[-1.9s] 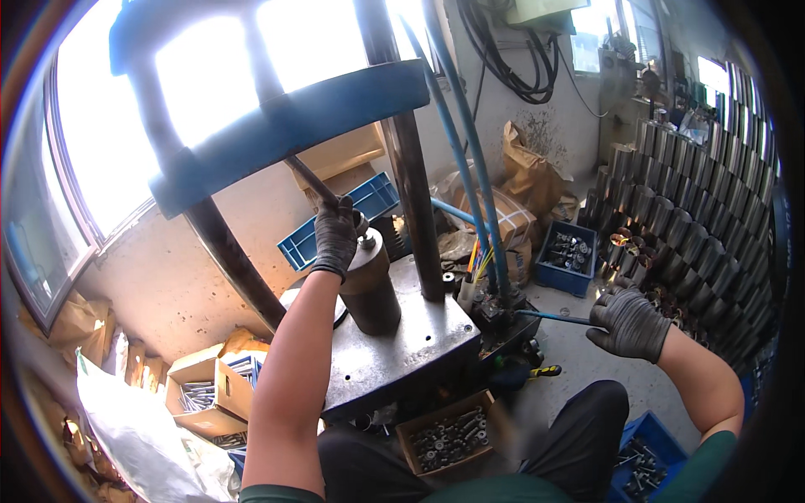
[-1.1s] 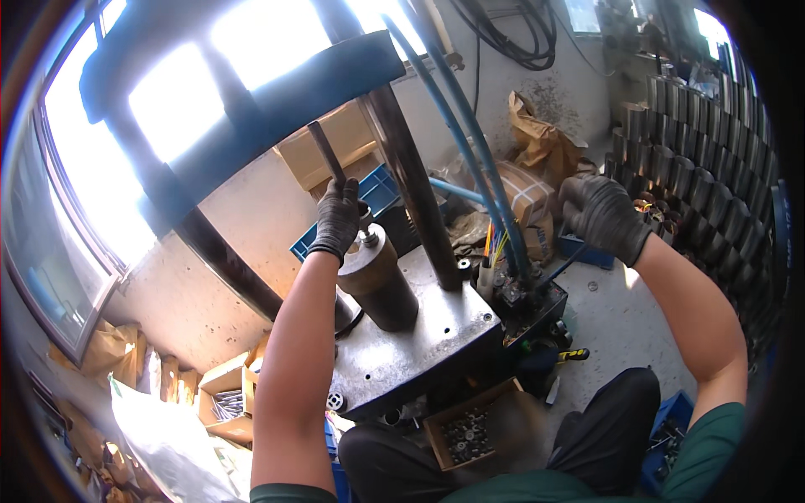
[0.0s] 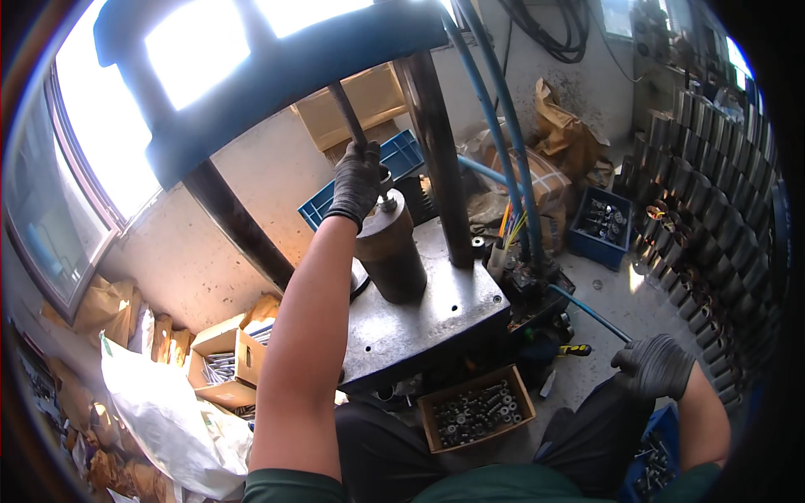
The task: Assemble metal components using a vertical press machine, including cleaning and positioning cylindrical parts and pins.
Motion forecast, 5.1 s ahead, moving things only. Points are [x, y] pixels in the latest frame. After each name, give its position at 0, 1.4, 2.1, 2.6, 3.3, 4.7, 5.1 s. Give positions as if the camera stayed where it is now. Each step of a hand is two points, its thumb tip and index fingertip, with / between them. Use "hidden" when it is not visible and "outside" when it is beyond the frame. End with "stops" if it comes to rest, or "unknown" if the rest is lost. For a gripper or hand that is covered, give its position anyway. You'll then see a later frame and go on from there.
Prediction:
blue press lever with chrome knob: [597, 317] [600, 313] [587, 251] [576, 238] [603, 299] stops
dark steel pressing tube: [348, 116] [350, 118] [347, 120] [338, 134] [384, 311] stops
rotor assembly with shaft and bearing: [381, 181] [383, 183] [380, 184] [381, 191] [416, 347] [645, 457] hidden
left hand: [376, 141]/[373, 148] [377, 145]/[379, 154] [375, 147]/[377, 152] [368, 165]/[368, 162] [400, 317]/[414, 325] [482, 396]/[476, 394] [461, 395]/[460, 386]
right hand: [623, 377]/[623, 365] [631, 368]/[622, 357] [594, 173]/[598, 171] [578, 157]/[576, 155] [563, 376]/[567, 361] [652, 474]/[652, 476] [663, 439]/[660, 437]

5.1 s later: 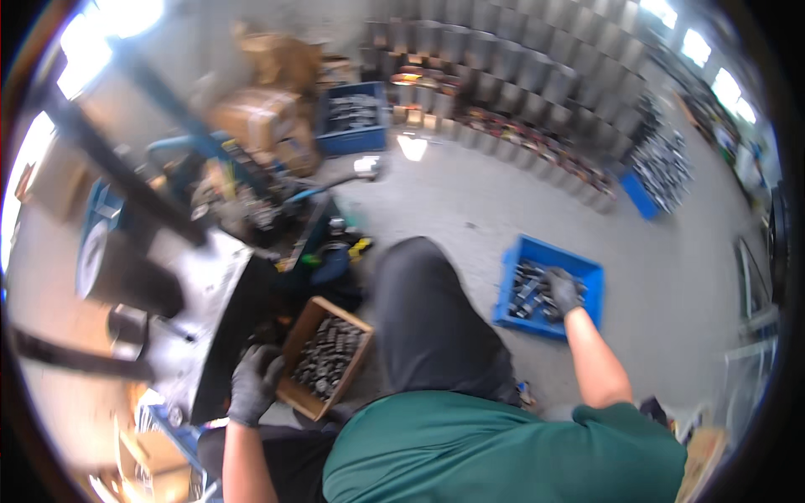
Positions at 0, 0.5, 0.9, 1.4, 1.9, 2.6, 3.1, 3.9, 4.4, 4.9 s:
cylindrical slotted rotor core: hidden hidden hidden hidden hidden hidden hidden hidden outside [172, 380]
left hand: [282, 359]/[276, 351] [205, 472]/[199, 474] outside outside outside outside/[375, 501] outside outside outside [187, 386]/[164, 378]
right hand: [547, 271]/[543, 270] [392, 243]/[375, 229] [306, 254]/[303, 265] [331, 247]/[320, 251] [362, 218]/[353, 218] [368, 238]/[365, 236] [361, 259]/[359, 257] [373, 264]/[369, 262] [350, 268]/[346, 270] [346, 277]/[341, 270]

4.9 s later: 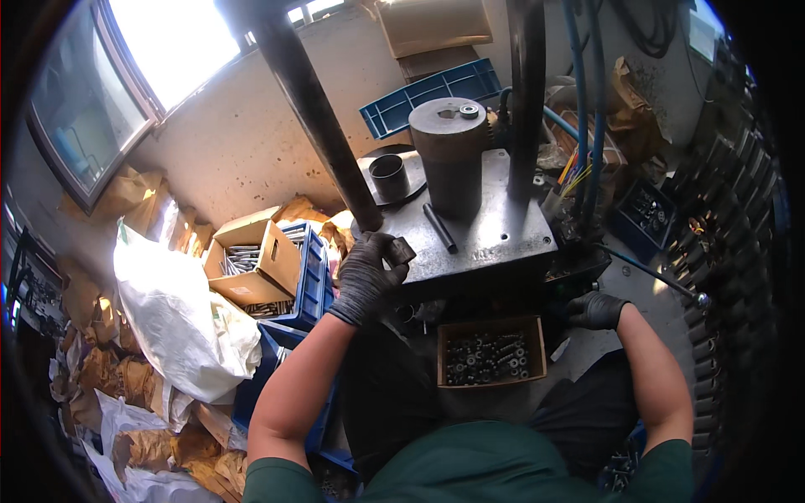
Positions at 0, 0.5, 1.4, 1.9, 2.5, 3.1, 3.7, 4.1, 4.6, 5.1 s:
cylindrical slotted rotor core: [399, 251] [416, 250] [416, 250] [416, 250] [416, 250] [428, 256] [438, 263] [485, 269] [543, 277] [554, 276]
bare steel shaft: hidden hidden hidden [347, 293] [440, 232] [449, 204] [457, 272] hidden hidden hidden
left hand: [402, 267]/[390, 242] [365, 266]/[352, 252] [300, 400]/[293, 399] [323, 331]/[327, 338] [396, 207]/[391, 214] [392, 195]/[396, 207] [439, 241]/[438, 239] [435, 249]/[439, 246] [305, 325]/[306, 323] [308, 378]/[300, 367]
right hand: [569, 322]/[567, 314] [569, 319]/[568, 314] [587, 317]/[586, 313] [465, 300]/[445, 274] [446, 230]/[445, 223] [429, 253]/[438, 245] [447, 279]/[467, 273] [447, 272]/[446, 288] [563, 286]/[550, 278] [567, 296]/[562, 282]

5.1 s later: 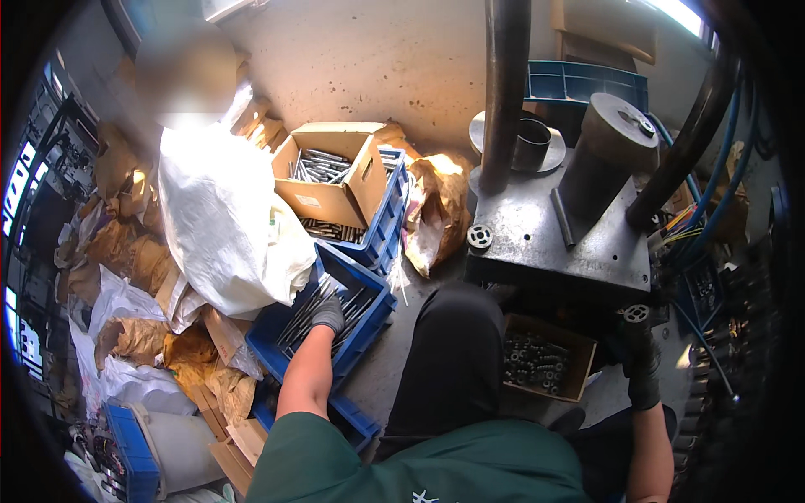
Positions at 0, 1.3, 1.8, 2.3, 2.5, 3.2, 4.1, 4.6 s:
cylindrical slotted rotor core: [635, 316] [620, 353] [602, 360] [613, 383] [632, 351] [611, 333] [603, 334] hidden
bare steel shaft: hidden [644, 368] [635, 374] hidden hidden hidden [630, 358] hidden
short rotor core on steel shaft: hidden [606, 319] [588, 328] [619, 359] [632, 332] [611, 321] [522, 202] [523, 215]
left hand: [340, 314]/[335, 299] [600, 340]/[611, 325] [591, 358]/[598, 344] [602, 379]/[601, 362] [617, 342]/[612, 341] [604, 337]/[592, 322] [551, 256]/[558, 246] [601, 338]/[610, 300]
right hand: [636, 339]/[634, 323] [621, 371]/[625, 372] [603, 382]/[616, 373] [614, 393]/[608, 382] [645, 364]/[617, 355] [628, 328]/[601, 329] [593, 341]/[602, 346] [604, 324]/[592, 326]

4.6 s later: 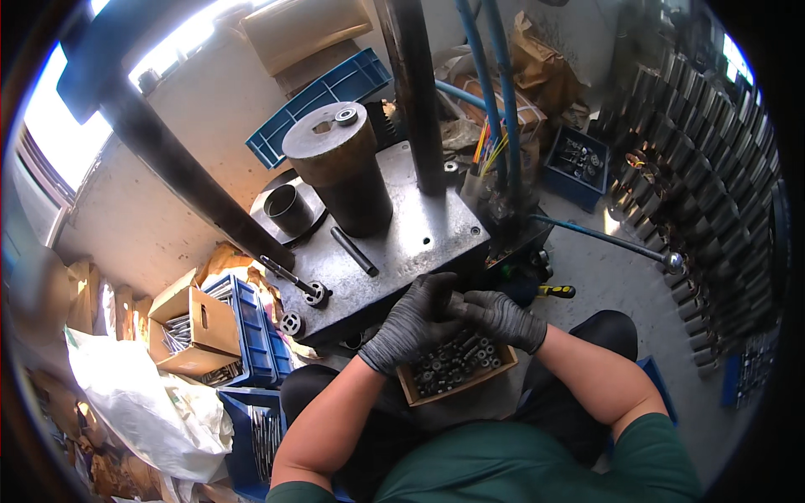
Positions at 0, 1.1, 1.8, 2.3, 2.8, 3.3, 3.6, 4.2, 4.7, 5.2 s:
cylindrical slotted rotor core: hidden [408, 263] [416, 262] [362, 238] [437, 282] [408, 267] [408, 267] [444, 287] [460, 294] [468, 294]
dark blue cloth: [514, 287] [514, 287] [524, 289] [512, 268] [495, 281] [524, 262] [505, 288] [523, 276] [478, 273] [485, 279]
left hand: [464, 321]/[448, 281] [413, 262]/[406, 238] [418, 260]/[408, 230] [379, 237]/[341, 207] [442, 282]/[429, 246] [416, 274]/[400, 238] [413, 270]/[398, 238] [452, 290]/[433, 237] [477, 302]/[452, 242] [473, 297]/[459, 242]
right hand: [454, 309]/[452, 314] [512, 249]/[506, 238] [537, 278]/[538, 269] [540, 249]/[542, 238] [530, 281]/[518, 259] [521, 288]/[520, 282] [514, 285]/[519, 278] [538, 265]/[532, 256] [501, 288]/[492, 277] [488, 288]/[483, 277]

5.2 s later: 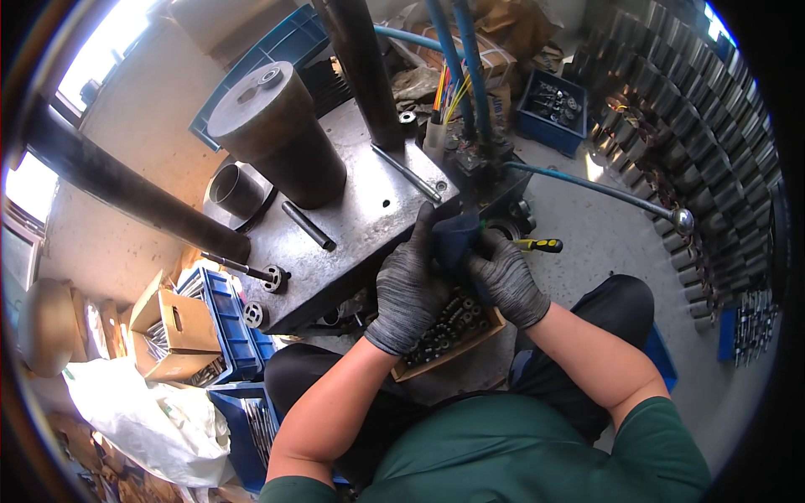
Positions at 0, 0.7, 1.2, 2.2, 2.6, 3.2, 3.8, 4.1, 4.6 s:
cylindrical slotted rotor core: [438, 262] [450, 261] [452, 262] [418, 260] [429, 264] [444, 270] stops
dark blue cloth: [457, 241] [457, 240] [459, 234] [471, 225] [441, 238] [462, 251] [444, 255] [430, 262] [462, 211]
left hand: [445, 264]/[420, 204] [454, 270]/[419, 214] [446, 275]/[440, 247] [430, 269]/[413, 248] [437, 263]/[431, 247] [458, 290]/[449, 269] [429, 275]/[438, 253] [469, 308]/[472, 282] [454, 287]/[439, 260]
right hand: [461, 252]/[455, 239] [469, 240]/[446, 233] [482, 235]/[450, 224] [471, 238]/[473, 206] [444, 254]/[445, 228] [480, 249]/[448, 233] [442, 295]/[444, 245] [444, 286]/[441, 243] [485, 243]/[470, 214]

